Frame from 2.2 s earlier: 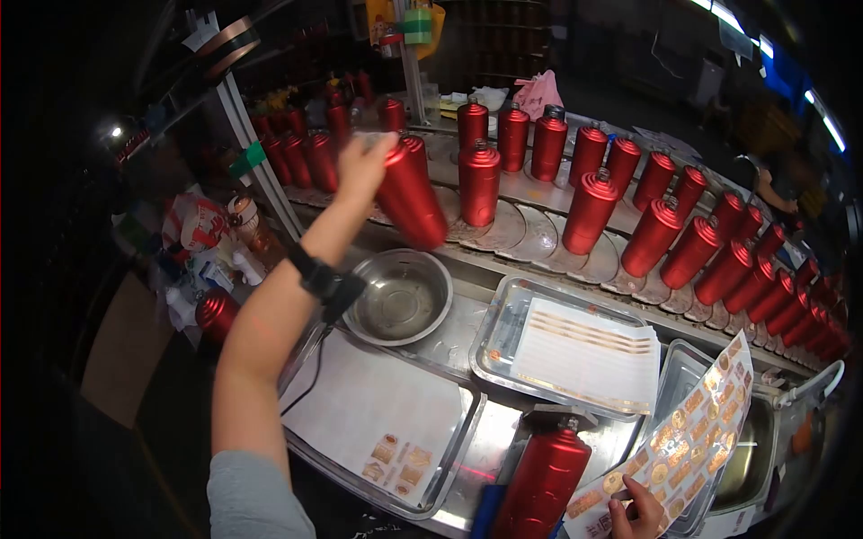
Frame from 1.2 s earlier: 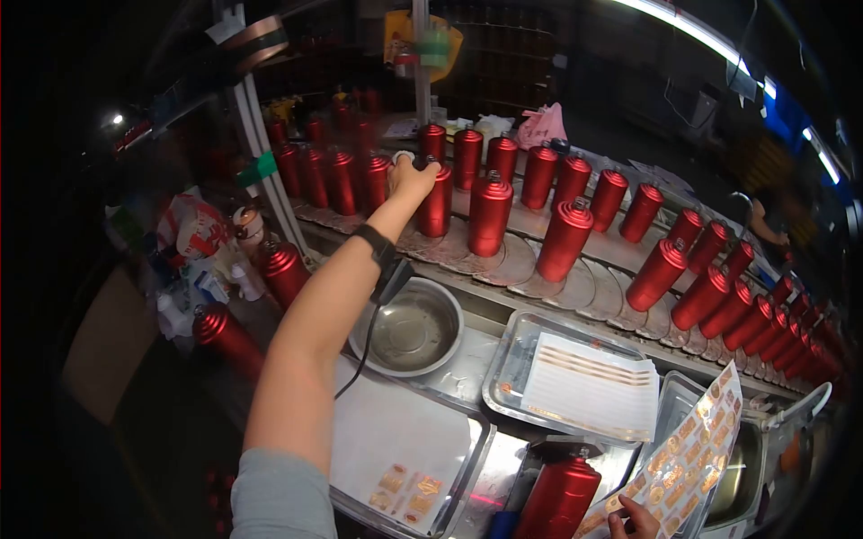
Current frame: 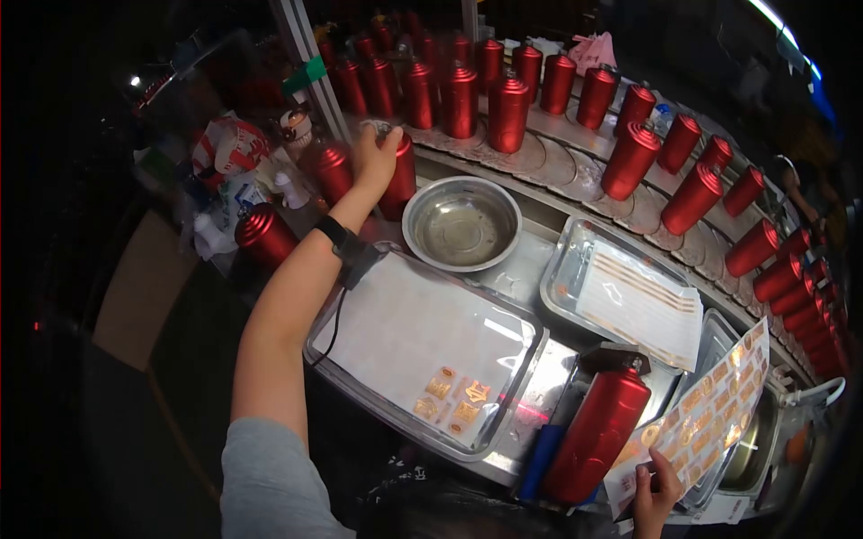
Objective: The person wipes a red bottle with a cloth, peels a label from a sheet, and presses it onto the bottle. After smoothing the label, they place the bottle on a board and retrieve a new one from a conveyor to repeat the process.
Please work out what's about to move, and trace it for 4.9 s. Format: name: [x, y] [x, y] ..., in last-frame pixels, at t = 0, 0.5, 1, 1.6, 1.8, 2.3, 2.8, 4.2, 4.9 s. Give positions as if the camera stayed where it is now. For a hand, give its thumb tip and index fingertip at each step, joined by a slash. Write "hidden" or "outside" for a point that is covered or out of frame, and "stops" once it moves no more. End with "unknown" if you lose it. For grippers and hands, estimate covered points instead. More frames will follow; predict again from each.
red bottle: [396, 178] [238, 134] stops
small grey cloth: [376, 129] [349, 145] [336, 278] [316, 253] [292, 229] [289, 202] [266, 169] [259, 187] [269, 180]
gold character label: [434, 393] [434, 393] [386, 380] [368, 345] [352, 300] [339, 261] [309, 212] [311, 287] [301, 266]
left hand: [399, 128]/[380, 135] [380, 182]/[363, 154] [353, 331]/[340, 285] [326, 294]/[317, 259] [315, 264]/[298, 235] [300, 228]/[290, 211] [269, 187]/[273, 171] [246, 212]/[258, 197] [258, 200]/[268, 188]
right hand: [640, 471]/[656, 450] [621, 483]/[632, 461] [571, 478]/[585, 451] [522, 468]/[539, 443] [504, 462]/[521, 435] [454, 439]/[469, 415] [385, 399]/[401, 380] [237, 262]/[269, 239] [249, 228]/[283, 218]

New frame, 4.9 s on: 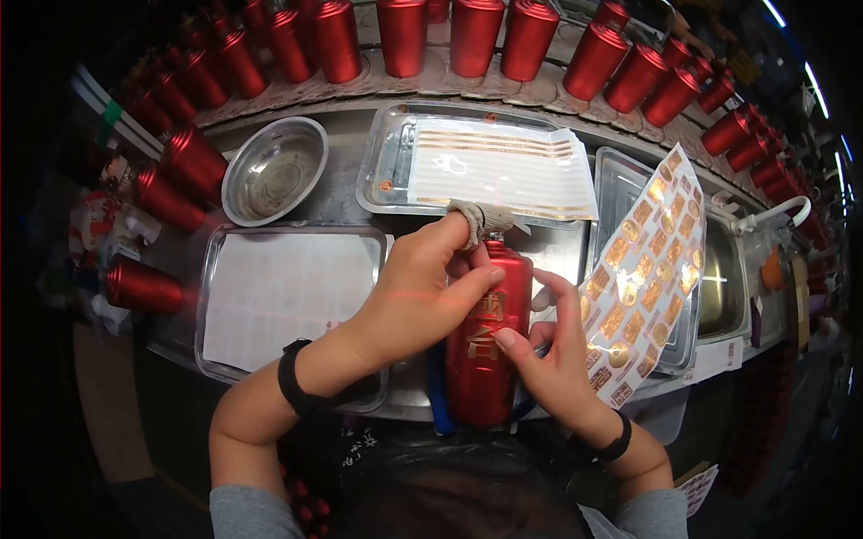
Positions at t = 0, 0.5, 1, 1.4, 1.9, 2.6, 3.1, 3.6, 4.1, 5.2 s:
small grey cloth: [479, 220] [438, 204] [405, 195] [382, 188] [345, 232] [343, 246] [350, 248] [348, 241] [350, 239] [364, 235]
gold character label: [485, 325] [450, 306] [418, 294] [391, 281] [391, 272] [391, 267] [398, 261] [396, 257] [395, 257] [412, 252]
left hand: [490, 275]/[494, 238] [453, 258]/[456, 221] [417, 246]/[419, 211] [394, 237]/[396, 200] [363, 246]/[370, 222] [382, 283]/[377, 246] [389, 295]/[381, 251] [383, 270]/[379, 240] [397, 287]/[379, 238] [398, 267]/[390, 231]
right hand: [493, 340]/[537, 278] [466, 314]/[506, 261] [445, 290]/[473, 249] [410, 286]/[449, 239] [429, 270]/[444, 233] [411, 262]/[438, 223] [394, 287]/[444, 224] [411, 262]/[439, 221] [411, 276]/[441, 225] [415, 281]/[457, 216]

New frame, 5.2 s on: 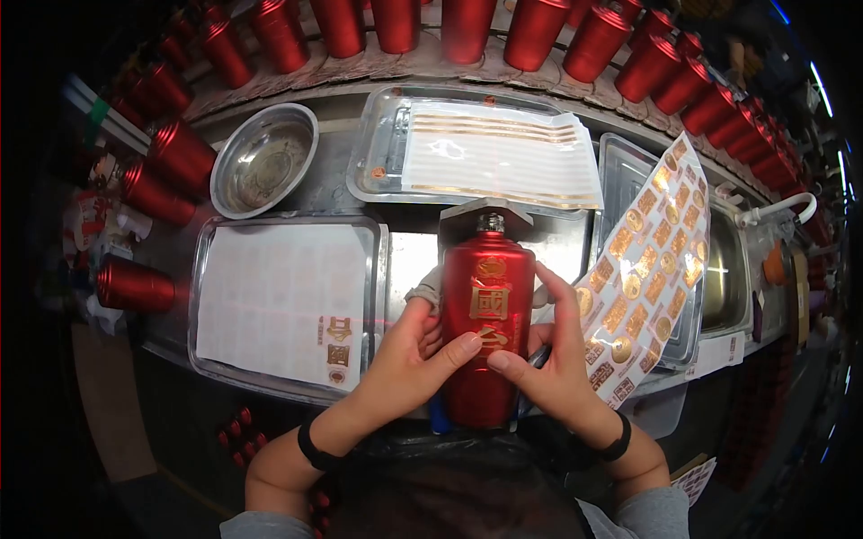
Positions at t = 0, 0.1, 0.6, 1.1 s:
right hand: [494, 351]/[539, 266] [494, 352]/[540, 265] [515, 329]/[539, 264] [508, 344]/[544, 264]

